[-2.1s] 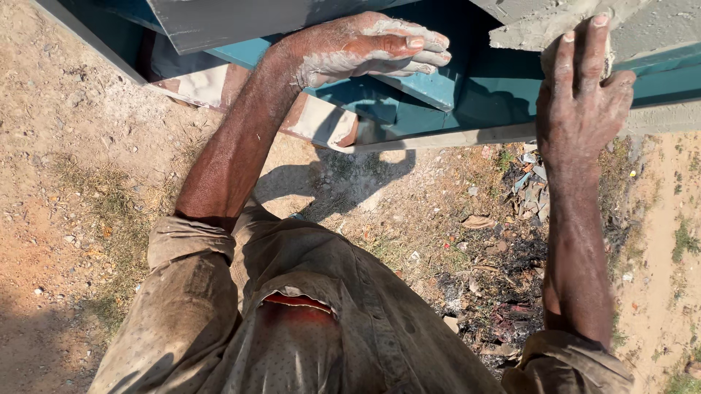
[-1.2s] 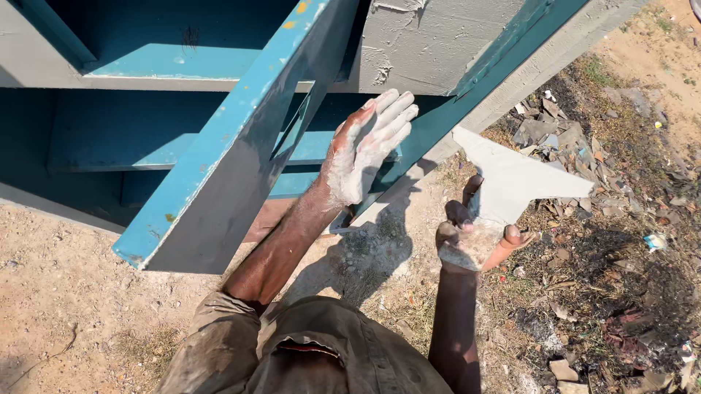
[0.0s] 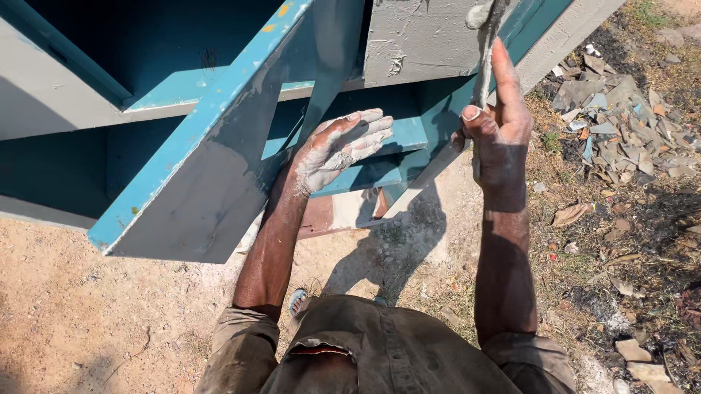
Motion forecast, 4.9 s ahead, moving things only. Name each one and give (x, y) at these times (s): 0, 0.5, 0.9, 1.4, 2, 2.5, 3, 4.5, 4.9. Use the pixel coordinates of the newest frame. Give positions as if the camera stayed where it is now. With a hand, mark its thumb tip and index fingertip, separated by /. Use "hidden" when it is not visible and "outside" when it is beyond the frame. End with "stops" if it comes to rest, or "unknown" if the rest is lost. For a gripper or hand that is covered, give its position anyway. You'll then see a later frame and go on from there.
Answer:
T-shaped putty scraper: (485, 71) (440, 14) (481, 14) (490, 108) (458, 181) (357, 22) outside (438, 13) (423, 40)
small teal cabinet door with rectangular cutout: (225, 137) (217, 132) (220, 127) (235, 142) (304, 147) (196, 121) (205, 108) (200, 122) (197, 138)
left hand: (353, 115)/(376, 110) (332, 119)/(360, 119) (332, 116)/(360, 116) (343, 109)/(362, 92) (390, 111)/(410, 73) (324, 115)/(354, 110) (309, 109)/(353, 103) (294, 122)/(338, 115) (291, 129)/(331, 124)
right hand: (473, 110)/(502, 54) (422, 46)/outside (462, 41)/outside (484, 152)/(476, 122) (452, 206)/(468, 173) (389, 83)/(371, 6) (485, 33)/outside (419, 26)/outside (415, 69)/(442, 13)

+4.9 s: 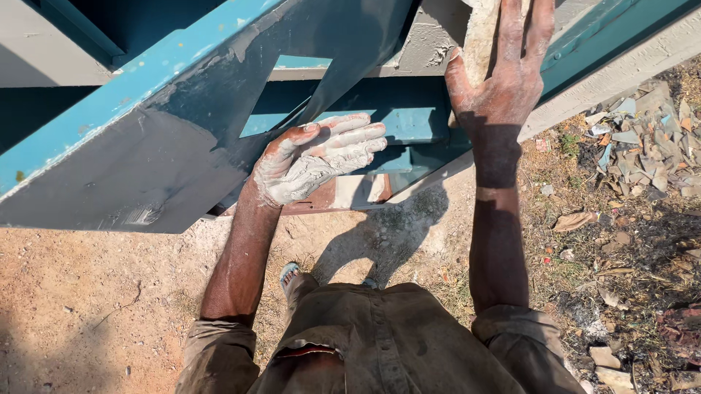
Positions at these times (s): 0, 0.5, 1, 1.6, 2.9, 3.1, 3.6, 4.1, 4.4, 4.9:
T-shaped putty scraper: (480, 33) (438, 112) (396, 145) (390, 18) (365, 59) (389, 81) (337, 92) (413, 93) (395, 114) outside
small teal cabinet door with rectangular cutout: (203, 115) (199, 108) (249, 108) (17, 32) outside (168, 3) (242, 67) (206, 23) (200, 6) outside
left hand: (313, 123)/(357, 118) (329, 120)/(354, 113) (356, 88)/(401, 77) (155, 33)/(240, 17) (240, 16)/(278, 23) (281, 36)/(315, 42) (312, 50)/(345, 42) (306, 34)/(346, 34) (295, 33)/(345, 35) (238, 25)/(283, 30)
right hand: (463, 64)/(513, 5) (422, 152)/(449, 114) (386, 209)/(407, 163) (364, 82)/(407, 23) (353, 81)/(371, 57) (392, 102)/(374, 84) (327, 133)/(337, 100) (414, 117)/(402, 90) (405, 127)/(389, 111) outside

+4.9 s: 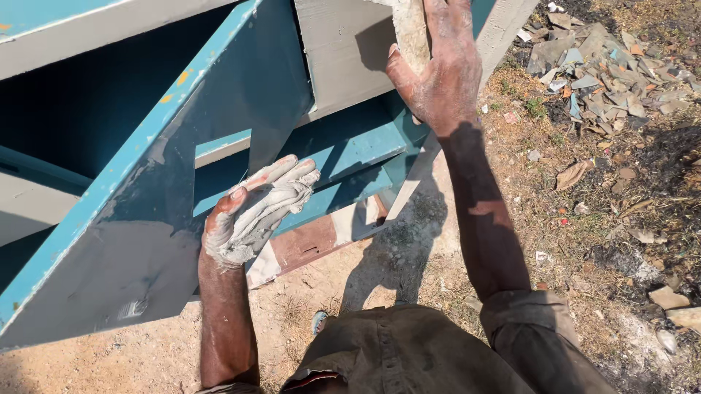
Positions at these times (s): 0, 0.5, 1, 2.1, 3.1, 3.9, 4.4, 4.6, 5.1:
T-shaped putty scraper: (410, 24) (407, 37) (370, 131) (378, 153) (325, 52) (356, 163) (337, 213) (386, 204) (394, 215)
small teal cabinet door with rectangular cutout: (164, 181) (145, 192) (131, 195) (160, 209) (114, 177) (111, 182) (160, 192) (203, 196) (131, 190)
left hand: (239, 194)/(291, 162) (226, 213)/(271, 190) (214, 210)/(254, 193) (213, 173)/(265, 134) (171, 171)/(231, 153) (205, 170)/(244, 151) (257, 167)/(290, 142) (247, 171)/(279, 132) (190, 161)/(229, 136)
right hand: (395, 54)/outside (396, 54)/(416, 7) (371, 168)/(383, 125) (370, 181)/(383, 141) (304, 53)/(324, 22) (374, 180)/(348, 169) (346, 246)/(338, 213) (388, 218)/(386, 195) (402, 222)/(392, 210)

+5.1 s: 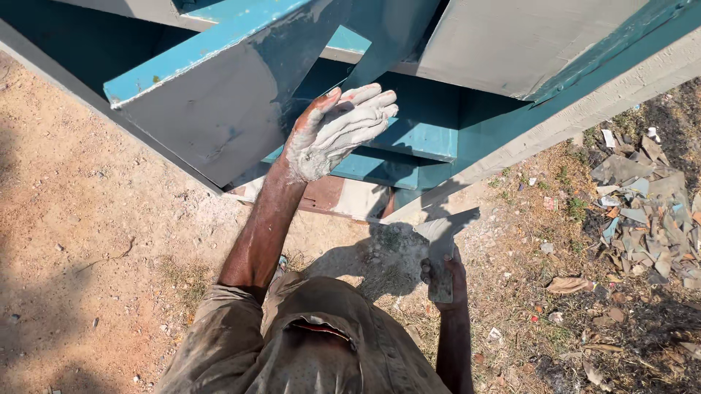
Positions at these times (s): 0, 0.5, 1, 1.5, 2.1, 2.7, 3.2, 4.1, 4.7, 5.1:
T-shaped putty scraper: (441, 246) (417, 242) (394, 234) (339, 241) (319, 291) (293, 333) outside (496, 337) (450, 265) (425, 216)
small teal cabinet door with rectangular cutout: (257, 77) (305, 28) (308, 36) (308, 36) hidden hidden hidden hidden hidden hidden
large teal cabinet door with latch hole: (608, 88) (608, 88) (608, 88) (608, 88) (608, 88) hidden hidden (508, 207) (334, 187) (330, 190)
left hand: (332, 86)/(373, 84) (294, 39)/(334, 36) (310, 88)/(350, 92) (340, 180)/(373, 202) (301, 237)/(325, 256) (316, 249)/(352, 256) (379, 270)/(393, 262) (463, 213)/(454, 215) (310, 195)/(312, 196) (315, 194)/(323, 192)
right hand: (447, 258)/(442, 241) (421, 252)/(419, 236) (400, 247)/(393, 232) (357, 258)/(347, 245) (304, 323)/(333, 290) (284, 366)/(308, 329) outside (515, 364)/(494, 338) (486, 294)/(441, 247) (431, 188)/(395, 200)

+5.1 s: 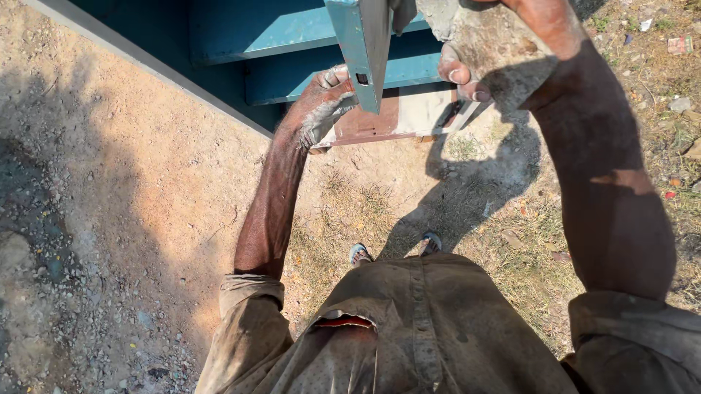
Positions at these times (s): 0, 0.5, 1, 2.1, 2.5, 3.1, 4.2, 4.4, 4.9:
T-shaped putty scraper: (476, 33) (368, 101) (446, 174) (435, 100) (384, 131) (436, 97) (494, 81) (489, 59) (487, 166)
large teal cabinet door with latch hole: (364, 44) (355, 51) (357, 61) (362, 74) (354, 75) (333, 77) (373, 42) (388, 40) (392, 36)
left hand: (359, 81)/(366, 79) (362, 90)/(368, 82) (324, 112)/(351, 105) (363, 104)/(369, 101) (351, 110)/(351, 117) (334, 113)/(325, 116) (366, 98)/(372, 97) (375, 95)/(381, 96) (369, 78)/(380, 79)
right hand: outside/(437, 32) (339, 123)/(354, 32) (439, 206)/(430, 161) (429, 77)/(409, 64) (374, 183)/(390, 127) (434, 95)/(420, 48) (519, 58)/(475, 63) (492, 53)/(471, 13) (534, 190)/(470, 163)

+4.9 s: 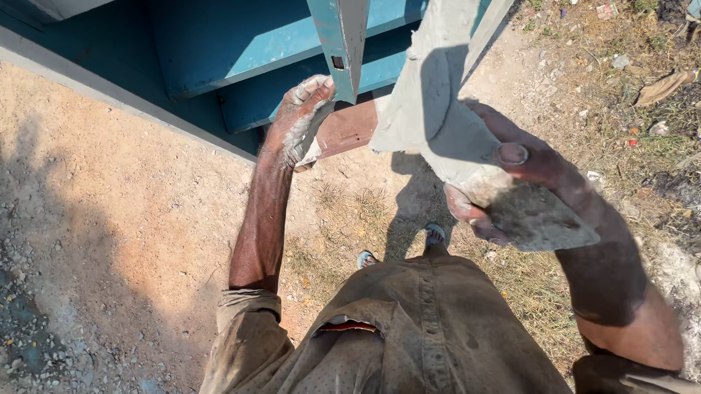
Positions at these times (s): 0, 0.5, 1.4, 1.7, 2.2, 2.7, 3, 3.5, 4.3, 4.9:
T-shaped putty scraper: (466, 142) (370, 198) (513, 173) (456, 135) (346, 110) (340, 124) (347, 133) (431, 131) (522, 118) (610, 75)
large teal cabinet door with latch hole: (342, 42) (350, 52) (446, 34) (328, 70) (276, 108) (284, 111) (282, 108) (273, 89) (427, 43) (447, 20)
left hand: (329, 85)/(339, 85) (319, 164)/(361, 140) (416, 76)/(414, 89) (326, 97)/(329, 101) (276, 123)/(271, 105) (277, 123)/(268, 104) (273, 119)/(264, 100) (272, 141)/(290, 127) (380, 71)/(381, 88) (410, 65)/(395, 82)
right hand: (516, 155)/(449, 143) (394, 240)/(390, 207) (520, 184)/(514, 158) (463, 167)/(464, 126) (369, 146)/(369, 91) (359, 165)/(357, 106) (367, 169)/(360, 116) (451, 149)/(409, 151) (540, 123)/(517, 126) (666, 76)/(589, 74)

